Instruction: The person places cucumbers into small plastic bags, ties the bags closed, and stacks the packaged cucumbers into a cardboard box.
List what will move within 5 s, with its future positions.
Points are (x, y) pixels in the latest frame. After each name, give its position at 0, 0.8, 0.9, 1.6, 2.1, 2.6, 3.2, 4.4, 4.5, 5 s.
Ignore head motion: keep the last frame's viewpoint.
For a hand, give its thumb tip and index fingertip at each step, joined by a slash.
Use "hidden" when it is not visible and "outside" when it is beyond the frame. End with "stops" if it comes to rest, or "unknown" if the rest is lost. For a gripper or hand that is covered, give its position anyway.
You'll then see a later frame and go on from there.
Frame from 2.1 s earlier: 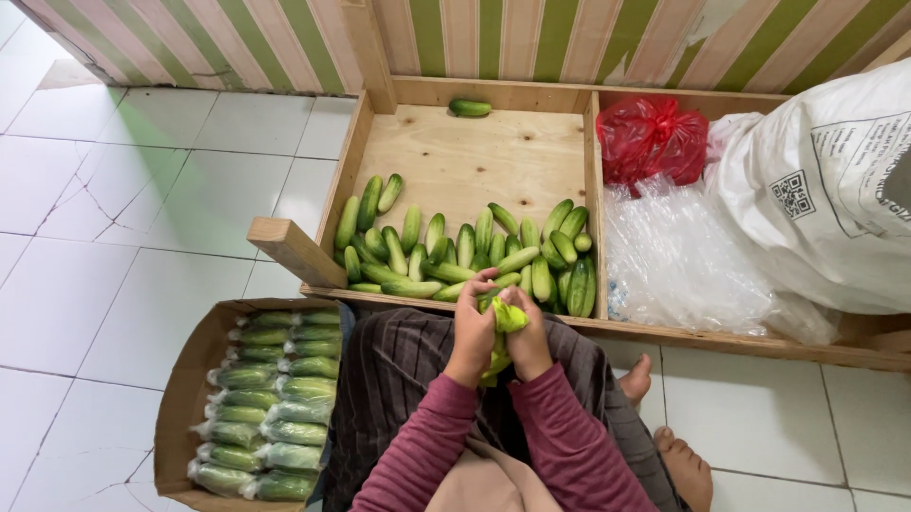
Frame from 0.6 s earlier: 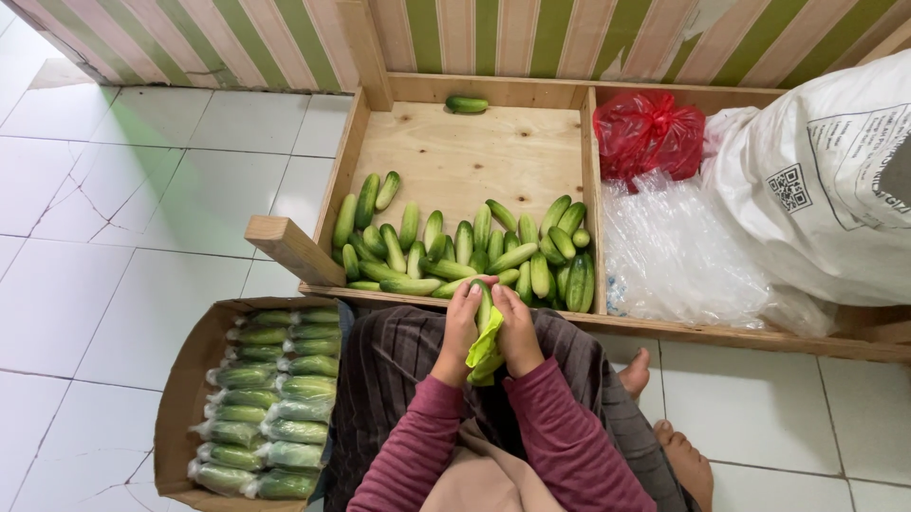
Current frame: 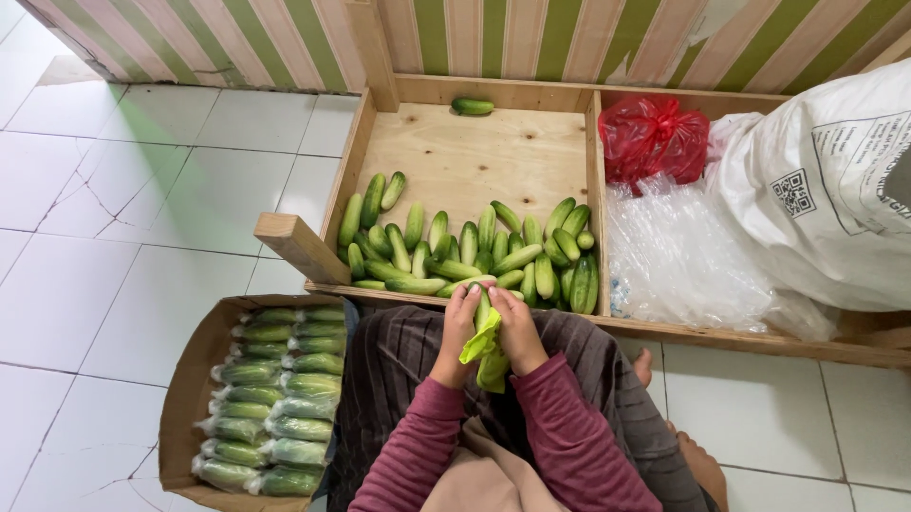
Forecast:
small green cucumber: (481, 307) hidden hidden (501, 310) (604, 351) (622, 338) (631, 342) stops
lime green cloth: (485, 346) (477, 352) (470, 358) (517, 268) (517, 276) stops
left hand: (477, 284)/(490, 281) (472, 290)/(474, 289) (462, 288)/(469, 288) (488, 278)/(496, 279) (640, 271)/(629, 264) (674, 245)/(678, 223) (698, 243)/(688, 240) (698, 245)/(696, 243) (682, 242)/(681, 239) (673, 251)/(663, 234)
right hand: (491, 287)/(475, 291) (487, 295)/(480, 308) (482, 295)/(478, 308) (515, 272)/(510, 268) (622, 339)/(600, 332) (637, 332)/(623, 319) (646, 336)/(635, 323) stops

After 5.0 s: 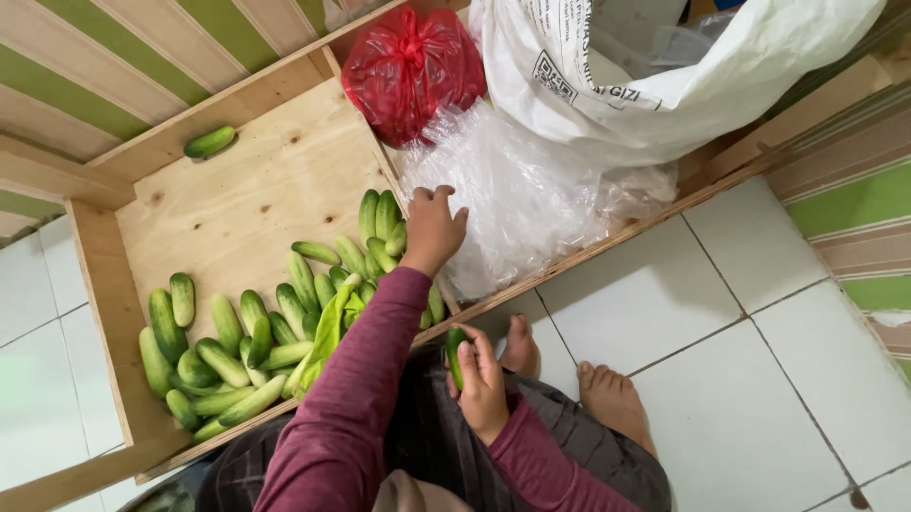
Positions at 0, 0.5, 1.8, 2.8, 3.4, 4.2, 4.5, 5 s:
small green cucumber: (457, 357) (456, 354) (302, 408) outside outside outside (313, 491) outside
small clear plastic bag: hidden (503, 144) (273, 482) outside outside outside outside (196, 465)
left hand: (464, 208)/(450, 190) (501, 181)/(492, 184) (277, 498)/(294, 479) outside outside outside (336, 507)/(328, 467) outside/(260, 509)
right hand: (464, 344)/(449, 330) (463, 341)/(451, 328) (264, 426)/(276, 401) outside/(292, 503) outside outside outside (305, 511)/(309, 489)

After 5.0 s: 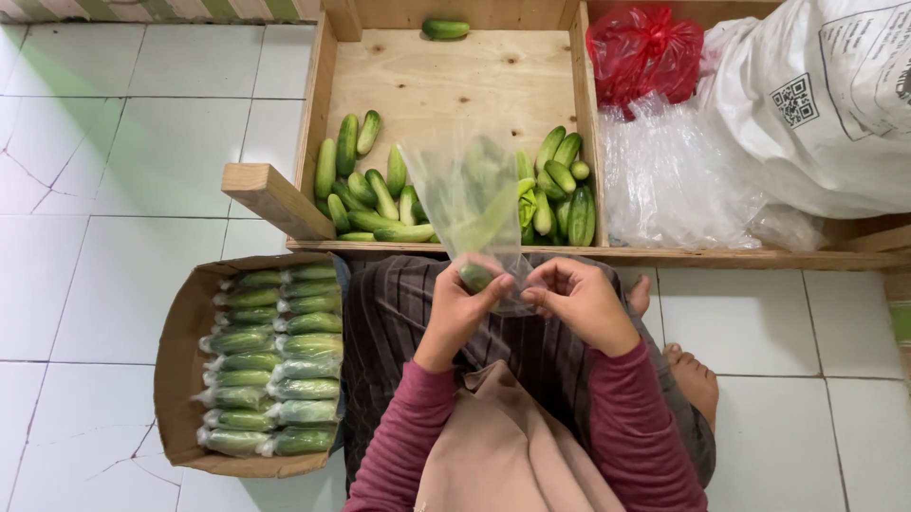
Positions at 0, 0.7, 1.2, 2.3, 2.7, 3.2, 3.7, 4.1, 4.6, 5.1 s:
small green cucumber: (477, 277) (475, 279) (492, 287) (475, 284) (484, 288) (478, 288) (493, 307) (470, 286) (471, 279) (483, 289)
small clear plastic bag: (471, 220) (491, 222) (526, 230) (475, 220) (481, 219) (472, 217) (542, 267) (465, 215) stops
left hand: (516, 278)/(506, 271) (524, 277)/(514, 263) (550, 296)/(542, 277) (512, 270)/(506, 240) (509, 272)/(515, 242) (495, 263)/(497, 243) (524, 313)/(537, 297) (492, 267)/(494, 242) (481, 255)/(480, 243) (480, 263)/(487, 250)
right hand: (522, 294)/(527, 283) (525, 311)/(528, 249) (542, 266)/(543, 261) (494, 301)/(496, 276) (489, 291)/(493, 275) (511, 272)/(507, 256) (602, 183)/(596, 172) (508, 273)/(511, 242) (489, 285)/(486, 266) (491, 288)/(497, 260)

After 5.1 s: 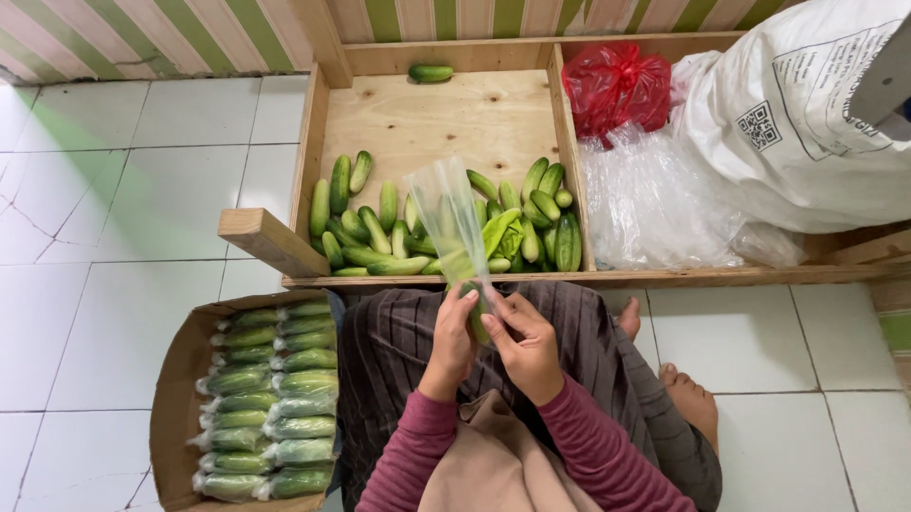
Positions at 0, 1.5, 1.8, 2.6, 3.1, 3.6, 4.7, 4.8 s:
small green cucumber: (475, 316) (483, 307) (477, 301) (473, 346) hidden hidden (521, 271) (511, 268)
small clear plastic bag: (454, 242) (456, 240) (453, 243) (480, 286) (545, 321) (525, 325) (510, 269) (503, 266)
left hand: (473, 291)/(478, 278) (477, 283)/(498, 268) (482, 284)/(485, 278) (427, 296)/(473, 327) (520, 319)/(513, 366) (503, 341)/(502, 354) (492, 259)/(485, 255) (488, 258)/(481, 254)
right hand: (482, 314)/(486, 287) (488, 312)/(488, 282) (476, 321)/(479, 286) (501, 312)/(504, 280) (529, 310)/(529, 311) (566, 309)/(552, 316) (486, 287)/(486, 292) (480, 284)/(481, 287)

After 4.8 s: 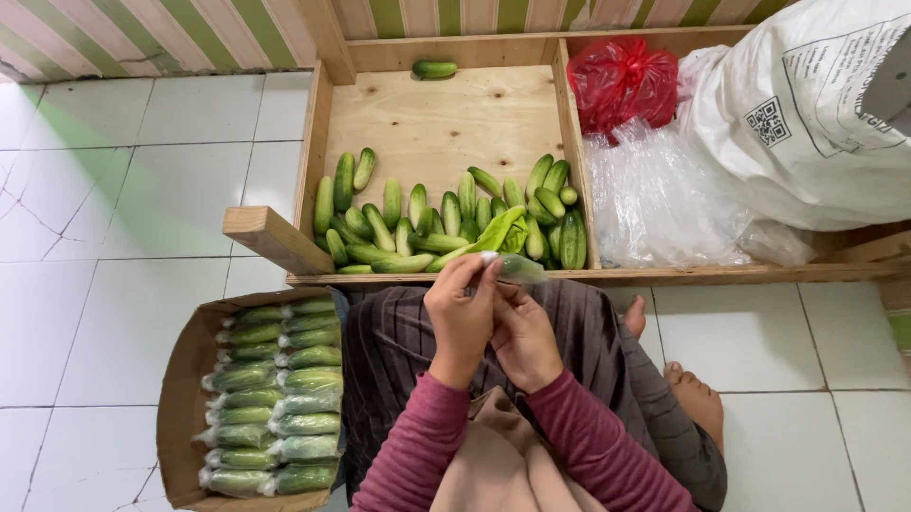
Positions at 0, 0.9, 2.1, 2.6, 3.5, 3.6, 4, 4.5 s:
small green cucumber: (520, 269) (474, 322) (493, 313) (475, 309) (498, 318) (499, 319) (496, 316) (503, 319)
small clear plastic bag: (511, 266) (474, 312) (493, 301) (476, 299) (498, 307) (501, 307) (503, 303) (514, 305)
left hand: (497, 259)/(490, 255) (478, 295)/(474, 293) (494, 290)/(488, 281) (480, 269)/(480, 259) (510, 285)/(512, 271) (512, 287)/(513, 270) (515, 288)/(517, 268) (517, 291)/(530, 301)
right hand: (488, 285)/(489, 287) (484, 298)/(478, 299) (500, 274)/(496, 258) (487, 272)/(482, 269) (510, 278)/(511, 274) (513, 275)/(515, 275) (526, 270)/(529, 271) (536, 267)/(541, 268)

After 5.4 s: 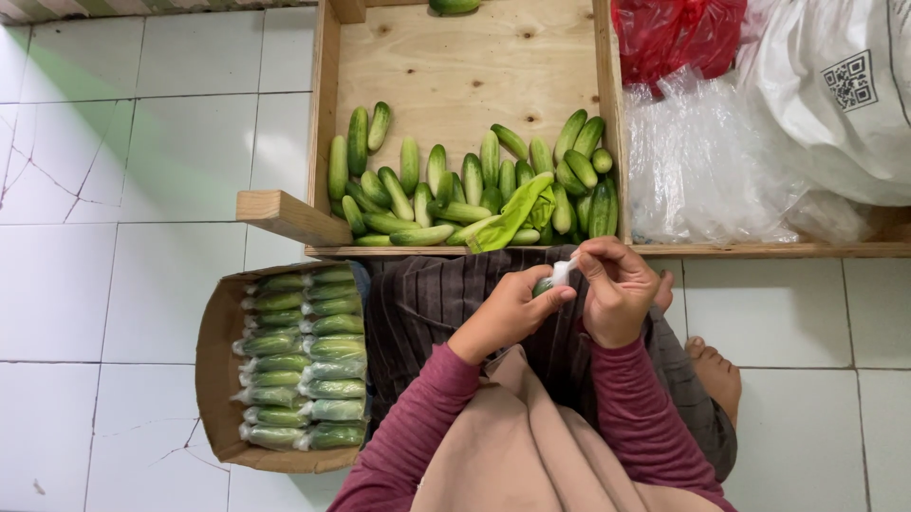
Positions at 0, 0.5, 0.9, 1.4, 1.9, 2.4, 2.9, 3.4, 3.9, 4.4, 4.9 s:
small green cucumber: (544, 290) (543, 288) (540, 288) (510, 282) (382, 320) (285, 340) (265, 328) (266, 331) (270, 337) stops
small clear plastic bag: (555, 279) (554, 278) (552, 278) (514, 268) (369, 310) (271, 340) (257, 328) (258, 331) (262, 338) stops
left hand: (570, 282)/(558, 294) (567, 284)/(560, 298) (564, 283)/(557, 301) (540, 269)/(542, 288) (408, 284)/(415, 279) (310, 345)/(292, 335) (298, 337)/(270, 333) (299, 339)/(262, 329) (305, 340)/(270, 332) (308, 339)/(271, 331) (363, 301)/(351, 284)
right hand: (579, 250)/(586, 250) (579, 250)/(585, 251) (576, 250)/(582, 250) (550, 249)/(558, 218) (431, 323)/(424, 282) (335, 330)/(335, 306) (307, 321)/(302, 307) (315, 324)/(300, 313) (310, 338)/(300, 315) (402, 256)/(396, 252) (504, 232)/(510, 226)

